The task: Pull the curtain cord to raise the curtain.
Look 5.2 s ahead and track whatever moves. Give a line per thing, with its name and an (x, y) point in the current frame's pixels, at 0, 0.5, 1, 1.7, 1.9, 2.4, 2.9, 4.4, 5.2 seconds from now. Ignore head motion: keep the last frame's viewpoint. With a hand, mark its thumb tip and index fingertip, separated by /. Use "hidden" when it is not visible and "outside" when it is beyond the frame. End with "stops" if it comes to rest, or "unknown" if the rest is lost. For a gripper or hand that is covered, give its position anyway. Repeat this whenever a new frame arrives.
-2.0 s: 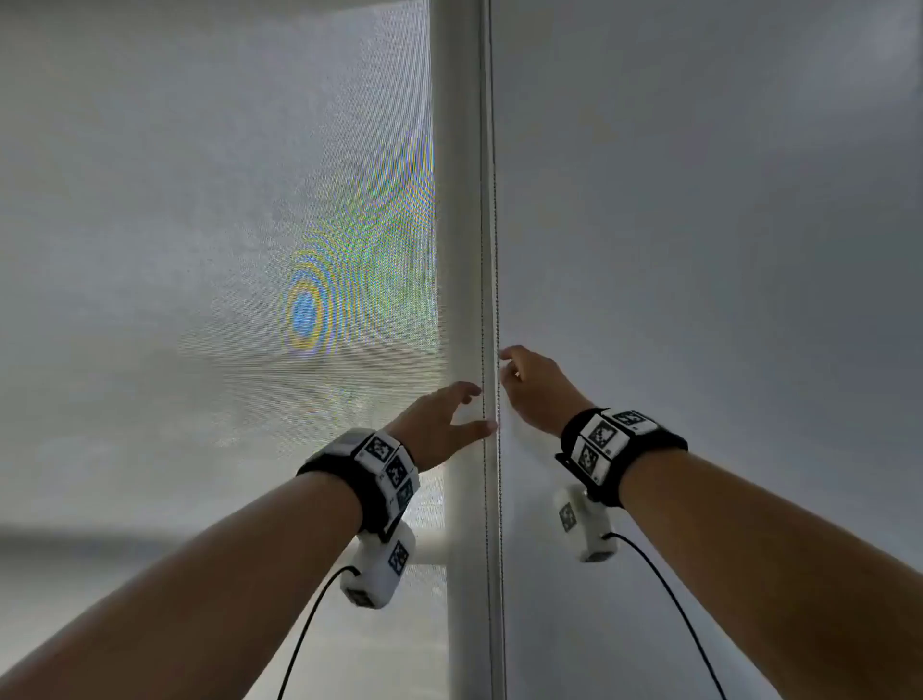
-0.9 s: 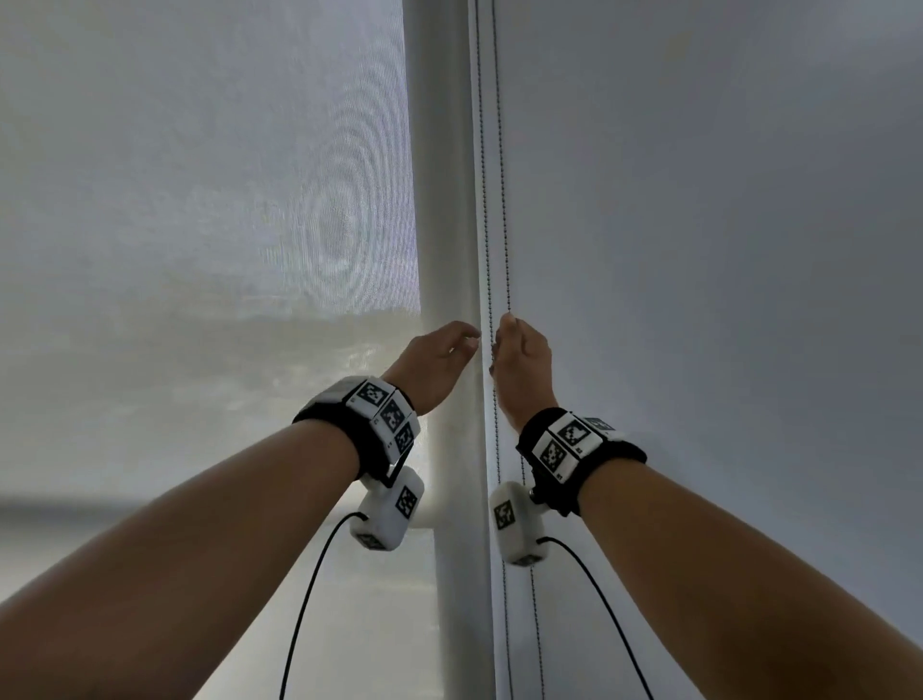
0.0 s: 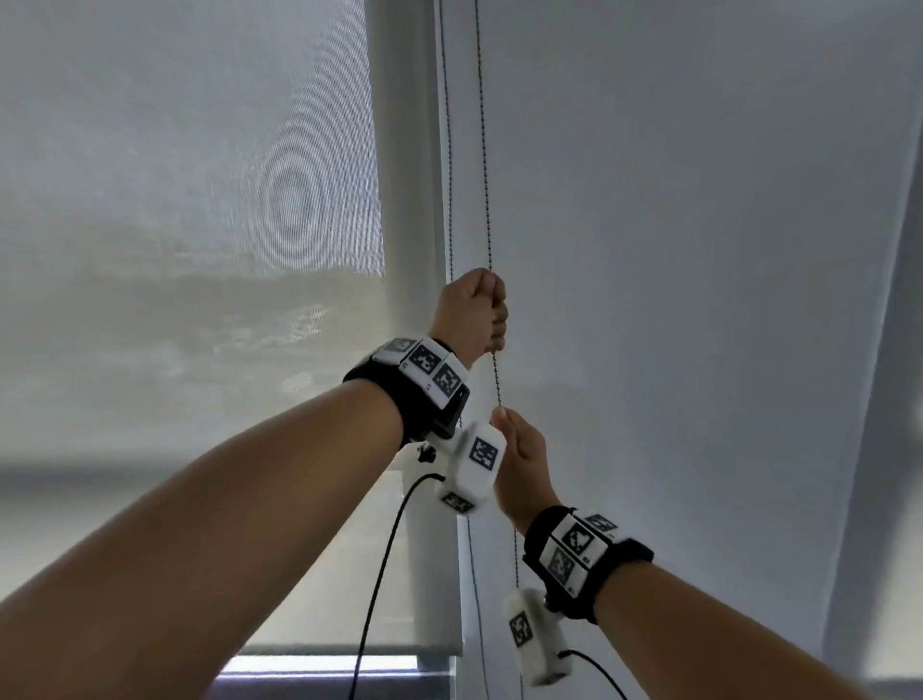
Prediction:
beaded metal curtain cord: (495, 361) (479, 351) (471, 357) (478, 363) (485, 368) (488, 374) (483, 371) (483, 379) (502, 357)
gray roller curtain: (224, 320) (232, 319) (226, 311) (231, 301) (240, 294) (258, 279) (244, 258) (266, 187) (258, 157)
left hand: (482, 297)/(501, 299) (477, 341)/(491, 344) (468, 414)/(473, 406) (456, 302)/(492, 314) (475, 281)/(512, 297) (490, 336)/(500, 348) (483, 407)/(491, 405) (486, 401)/(489, 420) (455, 344)/(493, 367)
right hand: (498, 413)/(502, 448) (521, 334)/(493, 353) (468, 225)/(462, 263) (480, 331)/(471, 374) (484, 374)/(487, 410) (516, 348)/(490, 357) (481, 270)/(473, 299) (515, 328)/(487, 326) (498, 307)/(497, 339)

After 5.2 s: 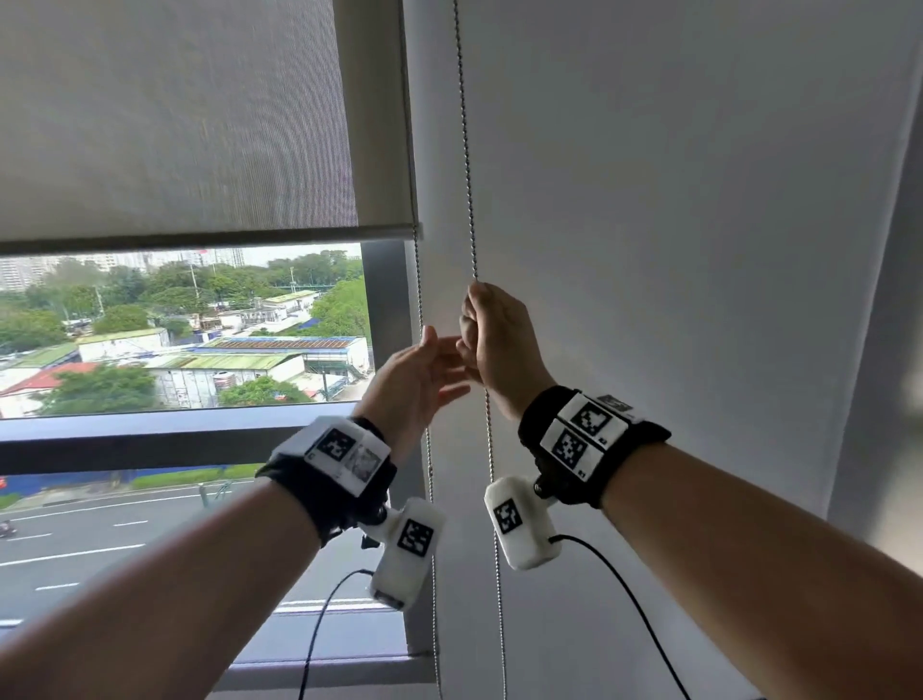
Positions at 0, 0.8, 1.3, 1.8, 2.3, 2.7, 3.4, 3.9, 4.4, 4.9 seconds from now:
beaded metal curtain cord: (480, 339) (478, 368) (464, 359) (474, 357) (488, 353) (481, 384) (457, 359) (479, 351) (485, 358) (474, 352)
gray roller curtain: (205, 123) (218, 72) (204, 24) outside hidden hidden hidden hidden hidden hidden
left hand: (432, 327)/(471, 351) (466, 316)/(480, 297) (460, 403)/(471, 407) (458, 387)/(494, 407) (458, 259)/(507, 280) (469, 349)/(483, 332) (453, 408)/(464, 420) (446, 377)/(479, 389) (477, 274)/(503, 286) (471, 290)/(484, 305)
right hand: (476, 287)/(474, 321) (485, 399)/(482, 424) (485, 267)/(454, 277) (470, 260)/(478, 291) (486, 361)/(494, 395) (488, 410)/(493, 444) (454, 235)/(426, 265) (474, 305)/(478, 348) (481, 374)/(490, 419) (486, 353)/(468, 373)

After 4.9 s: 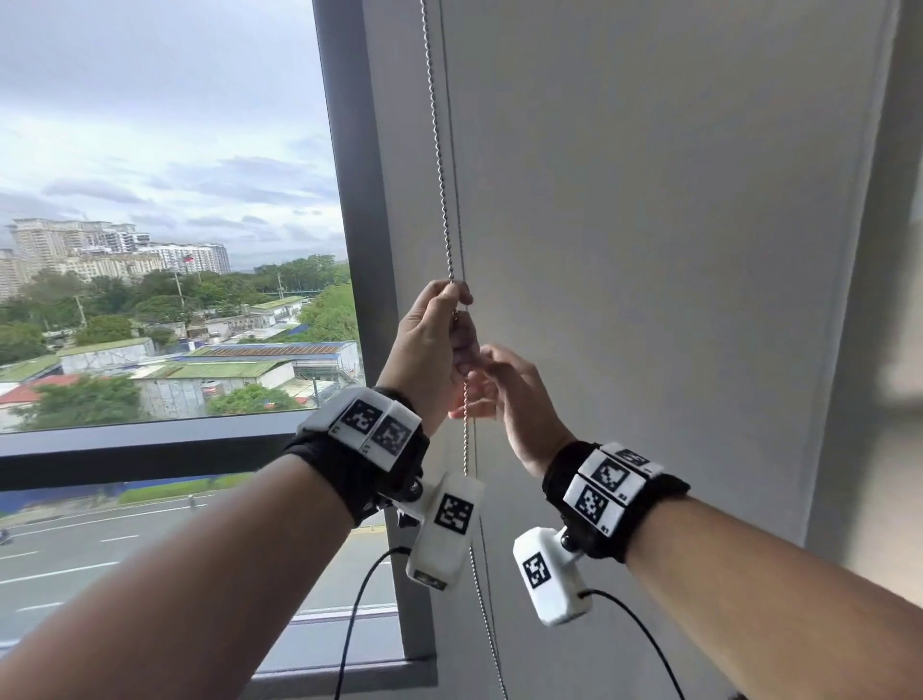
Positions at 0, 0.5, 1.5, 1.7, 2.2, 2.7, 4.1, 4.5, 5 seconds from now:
beaded metal curtain cord: (461, 354) (454, 360) (469, 365) (466, 382) (449, 351) (452, 365) (462, 356) (439, 328) (436, 317)
left hand: (457, 293)/(470, 308) (459, 413)/(475, 430) (447, 278)/(479, 288) (460, 298)/(475, 316) (443, 353)/(457, 344) (461, 436)/(474, 445) (453, 302)/(468, 306) (441, 328)/(449, 353) (439, 333)/(462, 351)
right hand: (473, 355)/(457, 375) (455, 248)/(430, 270) (478, 404)/(471, 413) (479, 433)/(472, 441) (474, 281)/(447, 287) (444, 226)/(421, 244) (478, 390)/(461, 417) (468, 285)/(439, 290) (419, 229)/(401, 243)

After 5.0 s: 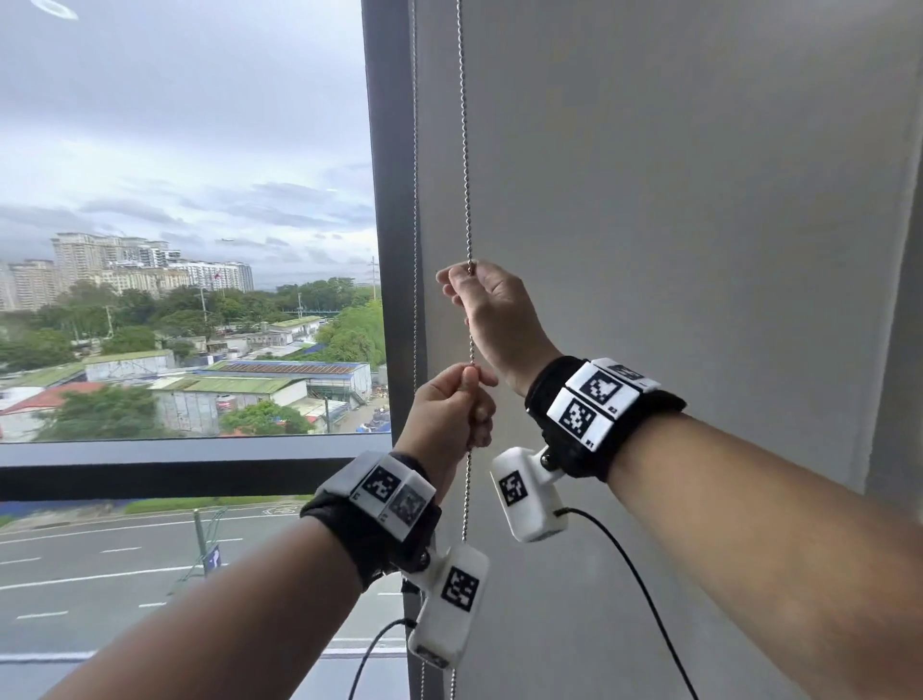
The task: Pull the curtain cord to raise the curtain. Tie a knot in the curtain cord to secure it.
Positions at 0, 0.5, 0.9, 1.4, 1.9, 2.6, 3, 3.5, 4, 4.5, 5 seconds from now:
beaded metal curtain cord: (470, 354) (429, 325) (427, 315) (442, 308) (470, 317) (472, 288) (465, 265) (483, 249) (496, 252) (483, 263) (457, 268)
left hand: (472, 369)/(494, 389) (438, 368)/(448, 370) (431, 381)/(440, 376) (433, 366)/(437, 374) (468, 322)/(479, 321) (470, 323)/(488, 336) (454, 315)/(467, 299) (472, 275)/(483, 279) (481, 288)/(489, 302) (495, 304)/(506, 314) (472, 248)/(472, 256)
right hand: (458, 268)/(439, 280) (433, 281)/(438, 271) (435, 289)/(414, 291) (440, 305)/(426, 324) (464, 365)/(459, 388) (487, 268)/(488, 286) (455, 257)/(448, 273) (475, 246)/(464, 259) (488, 253)/(482, 265) (477, 255)/(467, 263) (478, 280)/(461, 281)

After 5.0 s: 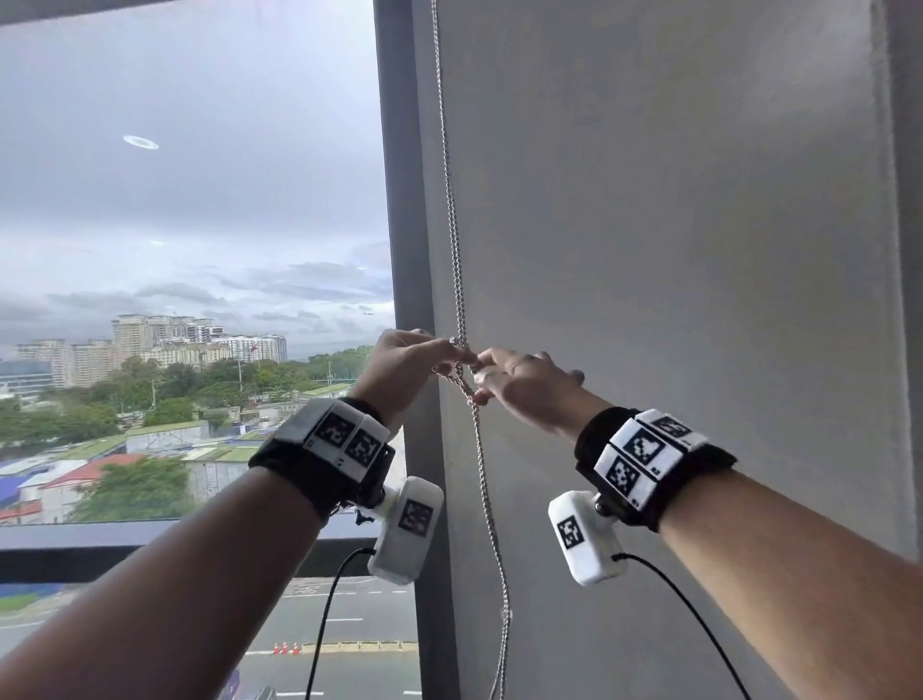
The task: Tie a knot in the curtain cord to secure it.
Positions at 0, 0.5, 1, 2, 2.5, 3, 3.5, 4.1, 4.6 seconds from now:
beaded metal curtain cord: (461, 361) (454, 357) (468, 352) (503, 368) (513, 374) (505, 390) (499, 391) (499, 396) (488, 379)
left hand: (472, 347)/(474, 351) (424, 401)/(406, 416) (413, 424)/(400, 430) (413, 459)/(398, 491) (452, 521)/(437, 542) (509, 433)/(501, 433) (505, 434)/(510, 445) (510, 517)/(518, 526) (471, 326)/(487, 334)
right hand: (482, 369)/(468, 369) (478, 403)/(485, 369) (505, 379)/(509, 392) (524, 386)/(525, 407) (530, 372)/(525, 389) (508, 392)/(511, 414) (498, 376)/(504, 382) (484, 351)/(495, 368) (495, 352)/(493, 356)

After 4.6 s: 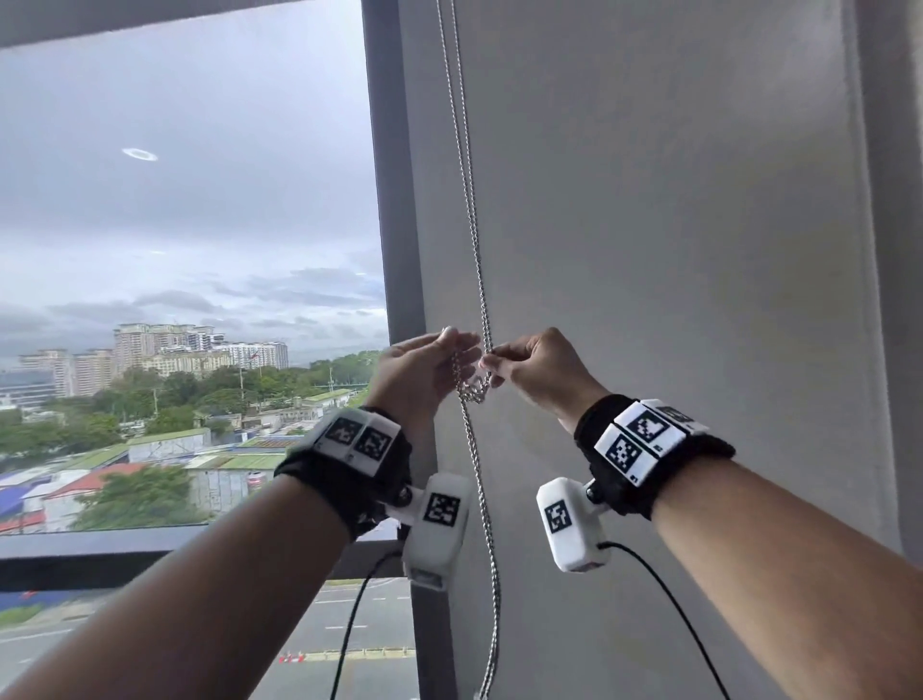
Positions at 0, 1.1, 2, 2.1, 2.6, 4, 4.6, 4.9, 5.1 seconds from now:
beaded metal curtain cord: (475, 384) (464, 365) (474, 358) (472, 361) (464, 365) (512, 367) (502, 382) (489, 386) (496, 388)
left hand: (457, 334)/(472, 341) (472, 365)/(472, 343) (500, 351)/(475, 345) (499, 352)/(485, 354) (435, 347)/(409, 340) (405, 402)/(377, 422) (490, 488)/(474, 489) (505, 437)/(483, 449) (493, 430)/(492, 450)
right hand: (481, 358)/(480, 362) (476, 340)/(482, 344) (487, 338)/(481, 335) (474, 340)/(469, 339) (476, 358)/(475, 346) (515, 371)/(517, 374) (504, 373)/(499, 376) (492, 376)/(485, 380) (501, 377)/(493, 383)

